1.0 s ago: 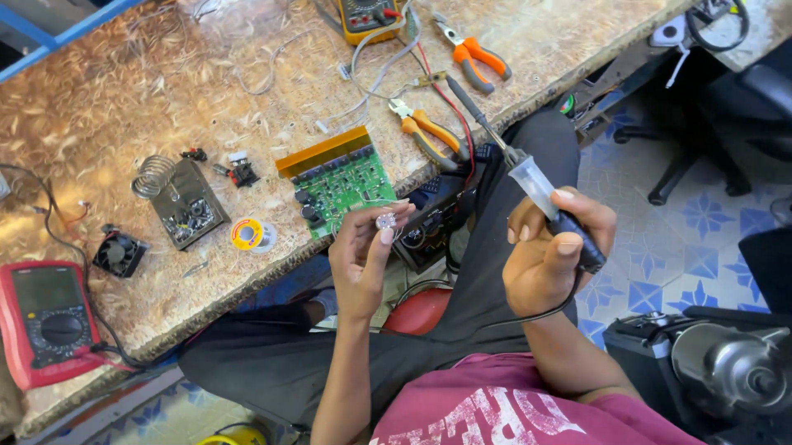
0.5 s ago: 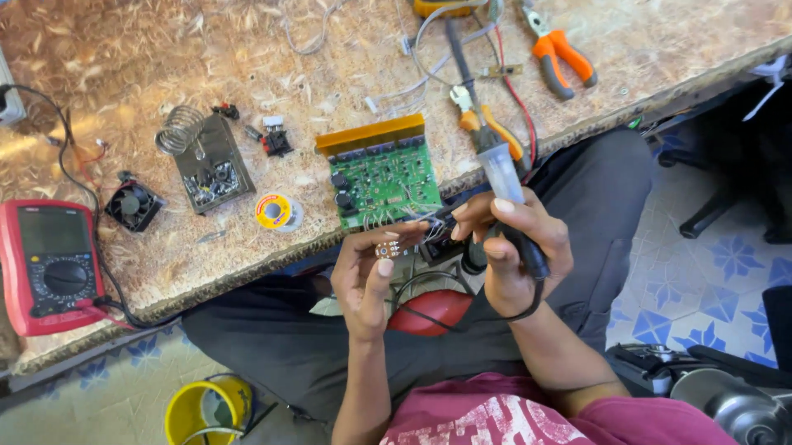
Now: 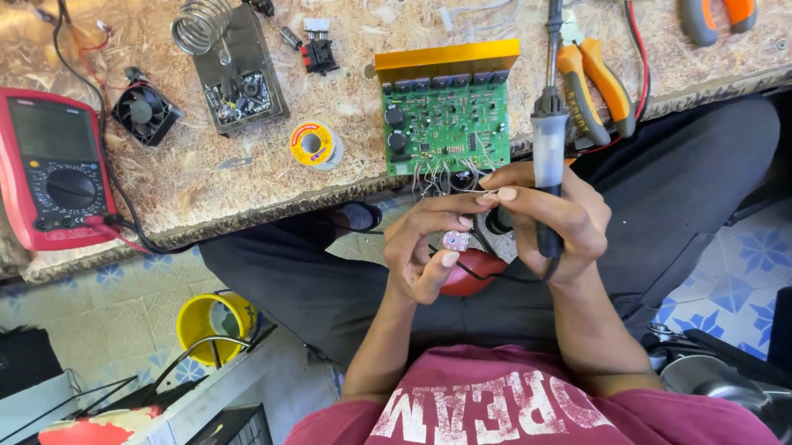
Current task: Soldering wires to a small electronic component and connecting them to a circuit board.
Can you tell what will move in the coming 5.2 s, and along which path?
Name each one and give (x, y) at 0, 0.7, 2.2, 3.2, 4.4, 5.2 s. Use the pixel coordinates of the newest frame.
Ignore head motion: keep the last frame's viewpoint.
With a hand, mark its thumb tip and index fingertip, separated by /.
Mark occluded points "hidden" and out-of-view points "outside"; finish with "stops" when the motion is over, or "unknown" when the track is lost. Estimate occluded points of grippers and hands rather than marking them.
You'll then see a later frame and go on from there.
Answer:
soldering iron: (548, 130) (503, 132) (593, 81) (572, 111) (499, 168) (511, 161)
small metal potentiometer: (455, 241) (452, 260) (455, 251) (460, 239) (448, 207) (457, 208)
left hand: (459, 258)/(470, 227) (449, 279)/(466, 243) (463, 273)/(473, 237) (461, 255)/(476, 224) (446, 216)/(453, 193) (450, 220)/(448, 204)
right hand: (507, 192)/(497, 196) (477, 199)/(477, 196) (521, 161)/(556, 148) (508, 180)/(539, 163) (462, 229)/(463, 232) (470, 226)/(473, 227)

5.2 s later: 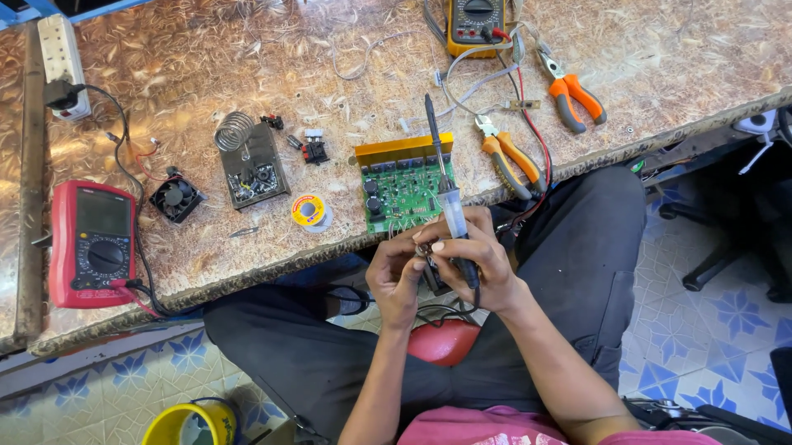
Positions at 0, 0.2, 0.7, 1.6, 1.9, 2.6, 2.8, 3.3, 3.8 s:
soldering iron: (450, 203) (450, 204) (478, 197) (478, 191) (502, 198) (446, 208) (448, 206) (470, 200) (477, 205)
small metal potentiometer: (423, 251) (422, 252) (406, 249) (416, 255) (423, 260) (423, 262) (424, 261) (423, 261) (415, 263)
left hand: (418, 259)/(416, 250) (417, 258)/(418, 254) (399, 257)/(403, 251) (410, 262)/(411, 255) (419, 269)/(420, 259) (418, 264)/(419, 256) (417, 264)/(417, 257) (414, 267)/(410, 262) (407, 271)/(406, 263)
right hand: (430, 254)/(430, 250) (430, 258)/(431, 252) (447, 259)/(459, 249) (431, 246)/(451, 239) (461, 273)/(482, 250) (427, 267)/(431, 255) (428, 266)/(434, 254) (441, 266)/(453, 252) (447, 272)/(462, 261)

